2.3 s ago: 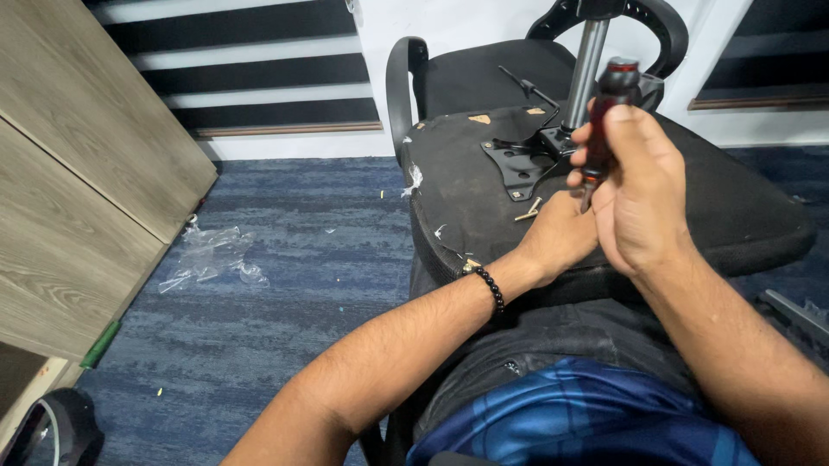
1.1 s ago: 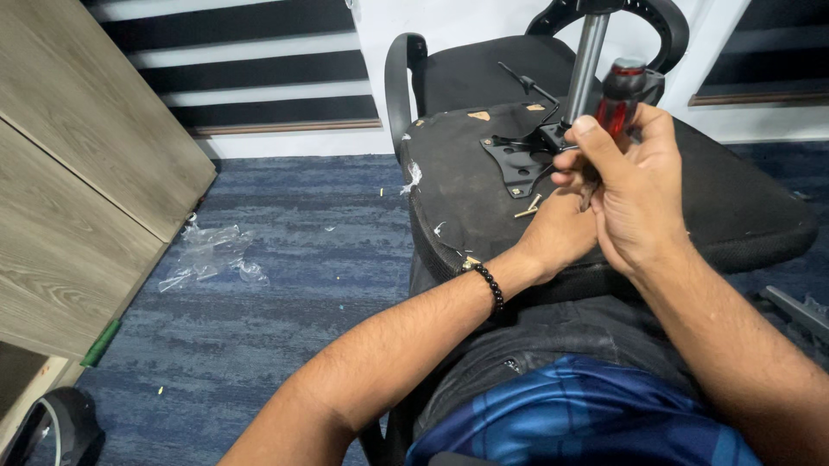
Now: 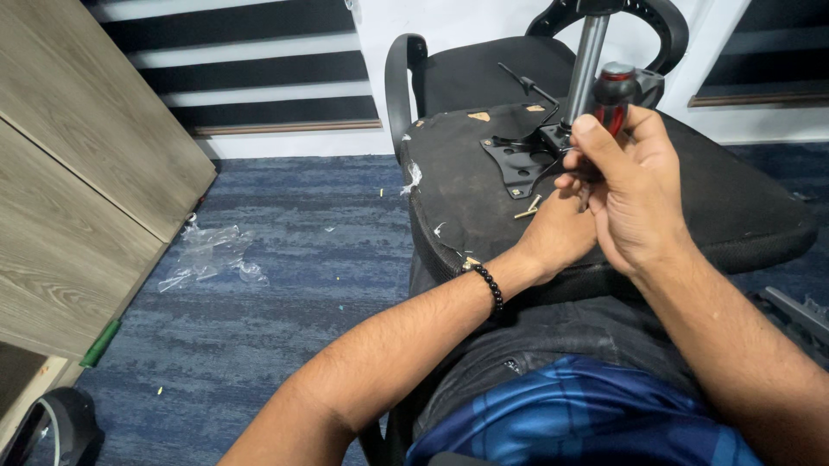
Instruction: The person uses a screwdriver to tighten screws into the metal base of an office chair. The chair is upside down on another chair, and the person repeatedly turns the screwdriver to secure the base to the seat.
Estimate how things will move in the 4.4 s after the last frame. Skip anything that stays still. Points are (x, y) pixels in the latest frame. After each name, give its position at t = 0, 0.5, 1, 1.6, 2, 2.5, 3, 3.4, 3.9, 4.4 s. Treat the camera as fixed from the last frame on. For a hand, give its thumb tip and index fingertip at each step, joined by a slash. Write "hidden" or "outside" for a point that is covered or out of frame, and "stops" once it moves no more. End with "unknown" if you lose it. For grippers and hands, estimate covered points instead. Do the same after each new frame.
right hand: (589, 122)/(599, 115) (606, 111)/(589, 117) (626, 109)/(585, 115) (629, 108)/(589, 112) (619, 112)/(600, 114) (589, 127)/(591, 120) (605, 116)/(590, 120) (627, 109)/(598, 120) (619, 111)/(583, 125) (610, 118)/(588, 127)

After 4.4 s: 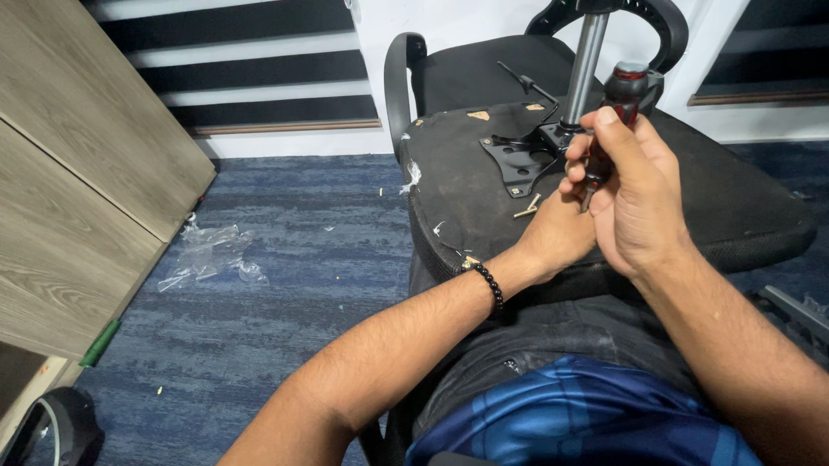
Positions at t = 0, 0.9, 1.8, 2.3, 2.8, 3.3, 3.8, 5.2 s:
right hand: (610, 115)/(588, 124) (610, 118)/(583, 127) (602, 119)/(601, 123) (631, 110)/(581, 123) (631, 108)/(580, 123) (631, 108)/(578, 125) (625, 113)/(576, 127) (624, 114)/(577, 130)

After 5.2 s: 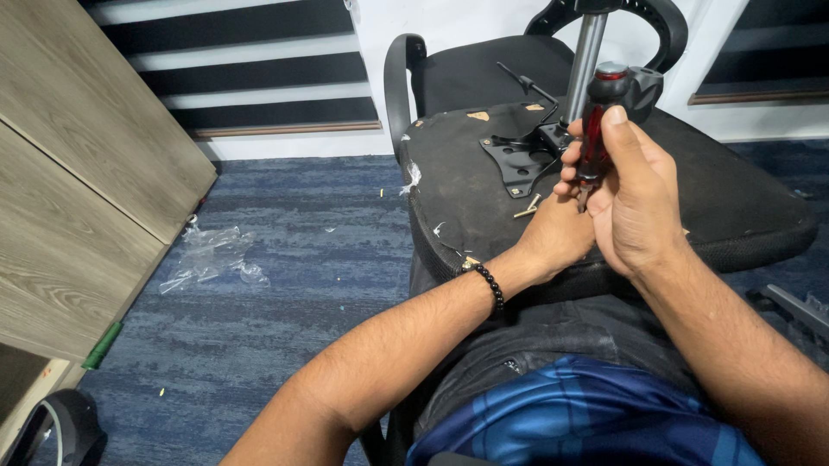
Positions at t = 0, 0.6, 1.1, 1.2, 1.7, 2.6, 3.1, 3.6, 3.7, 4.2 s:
right hand: (622, 113)/(575, 130) (623, 112)/(575, 130) (628, 112)/(575, 134) (628, 112)/(575, 133) (629, 112)/(575, 132) (624, 116)/(574, 135) (622, 118)/(577, 128) (577, 137)/(601, 131) (572, 139)/(606, 132) (612, 119)/(585, 135)

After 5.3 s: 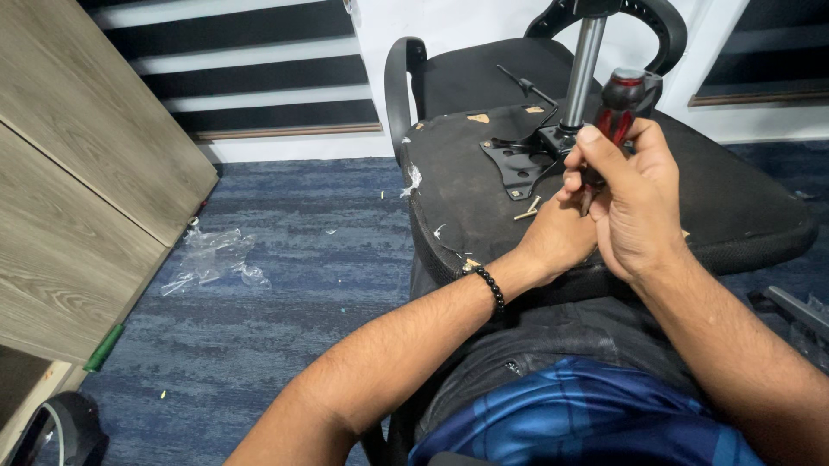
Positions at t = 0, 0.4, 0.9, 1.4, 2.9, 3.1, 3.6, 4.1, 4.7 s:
right hand: (591, 133)/(603, 129) (599, 131)/(597, 133) (623, 125)/(580, 128) (619, 125)/(580, 129) (604, 130)/(577, 132) (605, 129)/(578, 132) (620, 123)/(579, 133) stops

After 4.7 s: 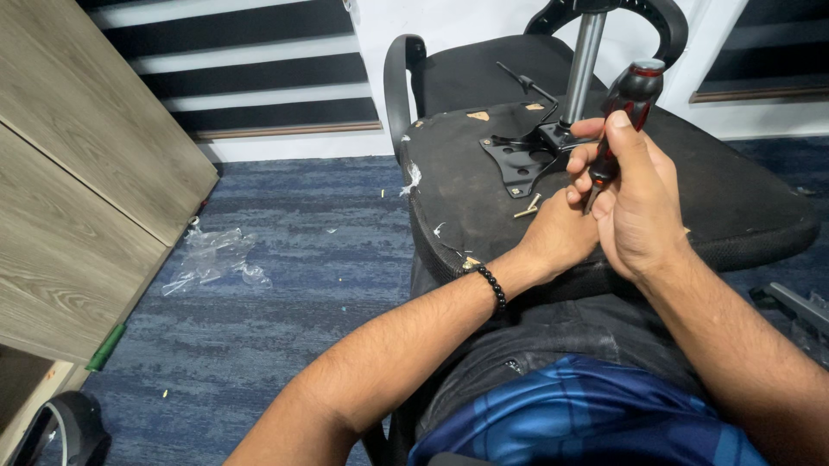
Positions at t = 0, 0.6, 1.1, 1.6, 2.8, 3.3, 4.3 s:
right hand: (623, 118)/(582, 132) (614, 121)/(578, 132) (614, 121)/(579, 133) (613, 120)/(578, 133) (608, 125)/(576, 134) stops

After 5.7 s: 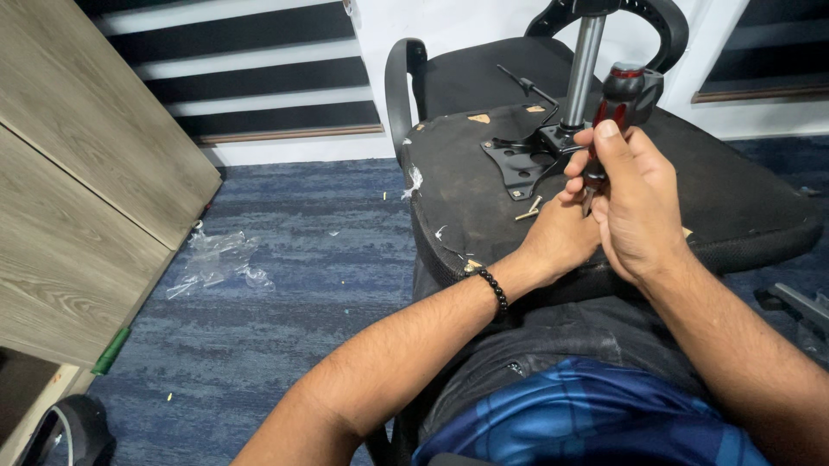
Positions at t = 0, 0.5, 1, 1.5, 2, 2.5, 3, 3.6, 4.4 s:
right hand: (609, 129)/(582, 140) (611, 129)/(584, 140) (611, 127)/(585, 139) (610, 127)/(583, 140) (610, 128)/(585, 140) (610, 128)/(600, 131) (650, 118)/(594, 134) (623, 123)/(609, 132) (642, 119)/(604, 137)

